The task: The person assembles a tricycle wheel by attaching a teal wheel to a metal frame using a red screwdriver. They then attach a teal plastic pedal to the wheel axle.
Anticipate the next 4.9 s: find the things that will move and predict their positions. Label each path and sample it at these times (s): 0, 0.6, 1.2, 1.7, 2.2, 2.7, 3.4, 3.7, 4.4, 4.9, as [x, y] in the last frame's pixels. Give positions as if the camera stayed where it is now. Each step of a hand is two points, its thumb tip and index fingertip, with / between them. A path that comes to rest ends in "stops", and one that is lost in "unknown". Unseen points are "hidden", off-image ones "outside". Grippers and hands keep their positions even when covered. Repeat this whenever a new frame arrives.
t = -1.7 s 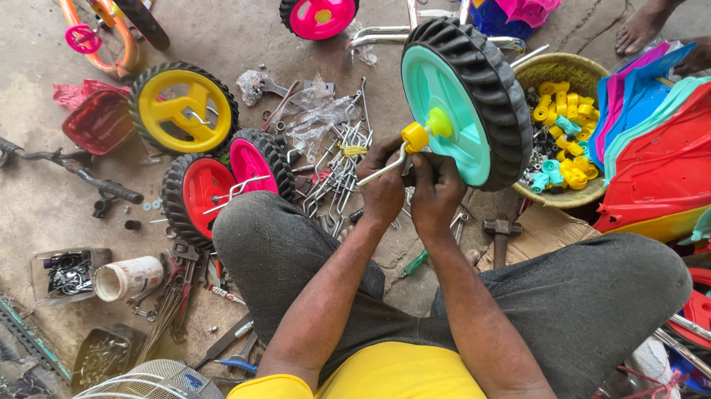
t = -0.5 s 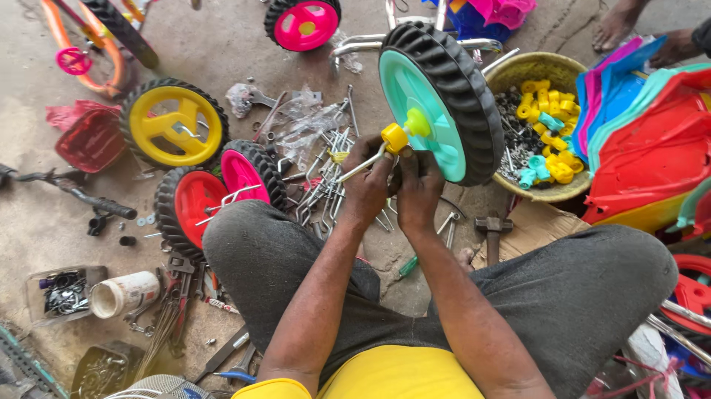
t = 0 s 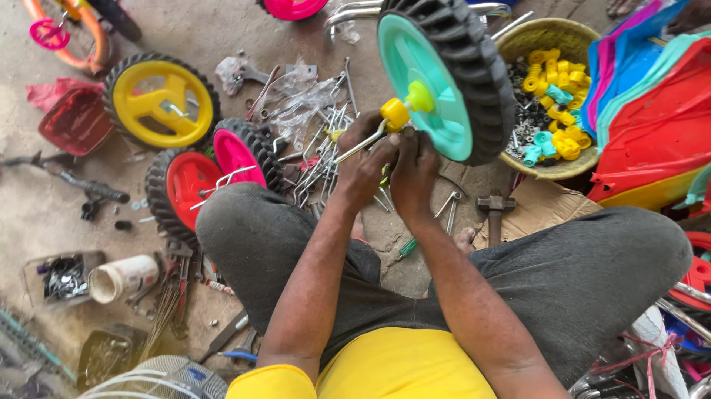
teal wheel with black tire and crank axle: [444, 80] [439, 78] [424, 74] [419, 92] [416, 86] [419, 94] [416, 94] [416, 93] [416, 90] [418, 82]
red screwdriver: hidden hidden hidden hidden [488, 211] [446, 227] [446, 224] [441, 225] [433, 227] [439, 216]
left hand: [396, 141]/[391, 119] [409, 133]/[393, 119] [403, 137]/[384, 122] [397, 154]/[371, 124] [396, 147]/[375, 119] [398, 152]/[371, 120] [398, 149]/[371, 122] [394, 147]/[371, 122] [374, 147]/[369, 130] [374, 146]/[367, 130]
right hand: [409, 131]/[401, 140] [385, 199]/[399, 199] [481, 184]/[491, 183] [467, 181]/[480, 170] [520, 227]/[515, 194] [455, 262]/[466, 228] [454, 260]/[467, 229] [459, 248]/[456, 229] [441, 273]/[449, 243] [459, 257]/[463, 234]

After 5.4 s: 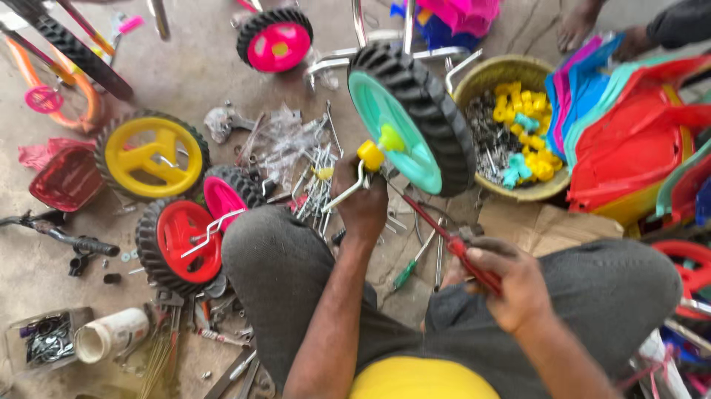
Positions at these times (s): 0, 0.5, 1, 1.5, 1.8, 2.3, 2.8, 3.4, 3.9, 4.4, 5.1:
teal wheel with black tire and crank axle: [409, 120] [408, 109] [409, 114] [407, 116] [408, 113] [409, 114] [395, 101] [410, 118] stops
red screwdriver: [444, 235] [444, 232] [441, 235] [441, 232] [443, 229] [439, 235] [432, 222] [450, 225] [473, 212] [451, 226] [456, 219]
left hand: [372, 163]/[360, 149] [374, 163]/[363, 148] [374, 164]/[363, 152] [370, 165]/[360, 150] [374, 163]/[362, 150] [378, 166]/[371, 146] [364, 159]/[351, 139] [445, 214]/[445, 208] [474, 170]/[472, 171] [475, 167]/[474, 174] [484, 176]/[480, 176]
right hand: [470, 248]/[466, 234] [456, 263]/[460, 240] [465, 257]/[471, 233] [463, 251]/[472, 229] [463, 248]/[470, 232] [450, 274]/[454, 247] [444, 250]/[454, 229] [457, 245]/[464, 230] [480, 223]/[480, 214] [459, 237]/[461, 227] [463, 226]/[466, 218]

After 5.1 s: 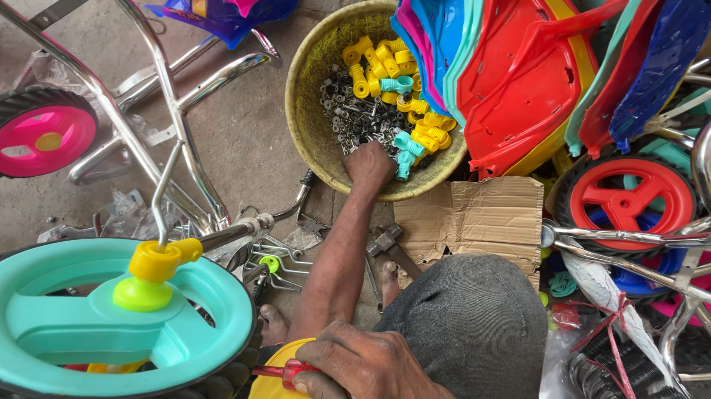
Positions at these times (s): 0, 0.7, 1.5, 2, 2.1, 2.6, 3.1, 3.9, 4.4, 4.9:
teal wheel with black tire and crank axle: [124, 321] [124, 321] [104, 324] outside [61, 380] [61, 371] [50, 372] [73, 355] [75, 348] [66, 340]
red screwdriver: [289, 374] [300, 349] [297, 332] [283, 369] [294, 359] [286, 376] [300, 343] [291, 350] [285, 368] [272, 388]
left hand: [382, 161]/[378, 163] [251, 314]/[248, 306] [128, 305]/[147, 289] [160, 334]/[107, 340] [167, 319]/[126, 329] [163, 319]/[125, 327] [162, 318]/[129, 332] [165, 314]/[130, 325] [169, 307]/[138, 322] [166, 306]/[136, 322]
right hand: [301, 380]/[305, 358] [325, 352]/[321, 329] [325, 337]/[327, 316] outside/[303, 354] [322, 392]/[314, 352] outside/[309, 371] [332, 371]/[327, 348] [316, 372]/[326, 334] [311, 388]/[303, 366] outside/[294, 381]

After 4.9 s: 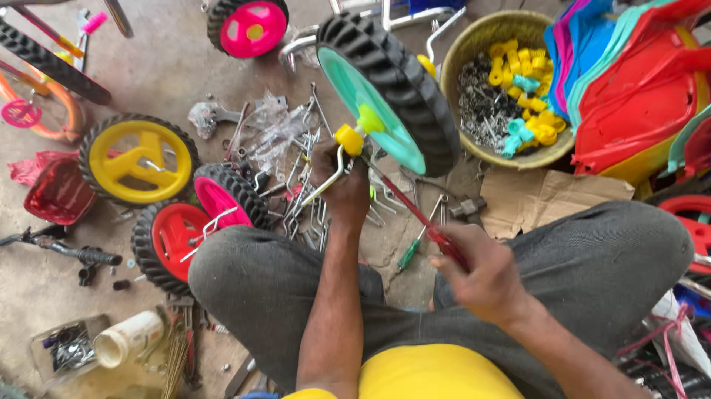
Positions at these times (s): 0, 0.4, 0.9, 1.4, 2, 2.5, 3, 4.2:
left hand: [361, 152]/[345, 151] [369, 153]/[354, 141] [363, 153]/[350, 147] [366, 154]/[355, 134] [361, 149]/[350, 136] [362, 153]/[355, 137] [362, 156]/[351, 143] [357, 151]/[345, 129]
right hand: [442, 258]/[446, 228] [453, 239]/[444, 231] [450, 246]/[455, 220] [447, 234]/[444, 221] [446, 255]/[441, 229] [443, 255]/[436, 230] [451, 238]/[446, 223] [454, 239]/[439, 219]

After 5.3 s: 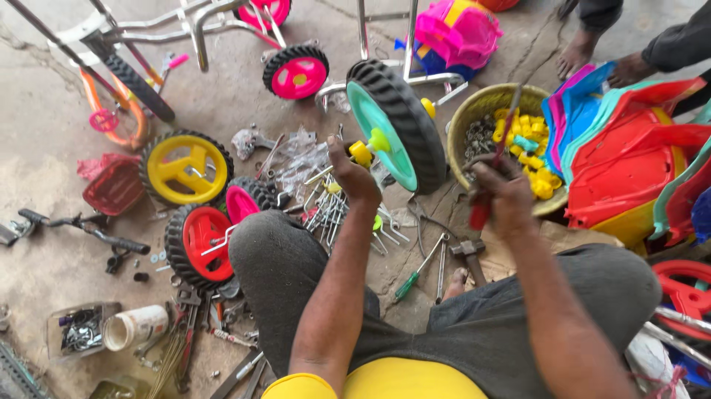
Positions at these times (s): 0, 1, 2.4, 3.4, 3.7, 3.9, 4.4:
teal wheel with black tire and crank axle: [396, 126] [381, 120] [359, 35] [366, 28] [371, 23] [366, 20] [368, 28]
chrome tricycle frame: [387, 50] [397, 41] [358, 145] stops
red screwdriver: [495, 161] [437, 179] [431, 133] [496, 124] [500, 0] outside outside
left hand: [328, 144]/[358, 145] [322, 132]/[330, 112] [416, 83]/[415, 81] [396, 98]/[405, 93] [396, 105]/[405, 105] [392, 108]/[401, 97] [395, 108]/[402, 103]
right hand: [476, 167]/[477, 162] [414, 170]/[411, 163] [426, 106]/[416, 107] [488, 164]/[494, 141] [533, 43]/[529, 25] outside [501, 10]/outside

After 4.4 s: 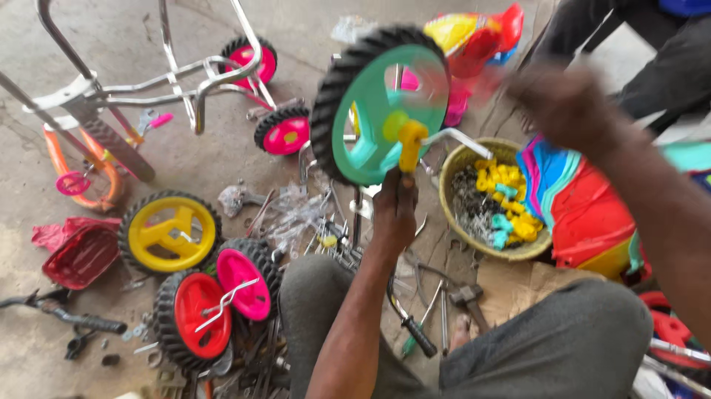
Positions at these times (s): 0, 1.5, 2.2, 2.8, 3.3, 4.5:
teal wheel with black tire and crank axle: [380, 106] [405, 117] [363, 107] [381, 166] [378, 184] [372, 197]
chrome tricycle frame: [362, 206] [355, 199] [388, 186] [404, 114] [402, 118] [403, 121]
red screwdriver: [483, 80] [534, 93] [425, 272] stops
left hand: [409, 177]/[412, 170] [438, 160]/[420, 150] [427, 160]/[418, 151] [445, 178]/[439, 178] [448, 190]/[439, 183] [444, 203]/[438, 201]
right hand: [509, 101]/[497, 92] [509, 107]/[506, 121] [449, 281]/[452, 273] [489, 226]/[490, 221] [475, 227]/[475, 221] [470, 225]/[469, 224]

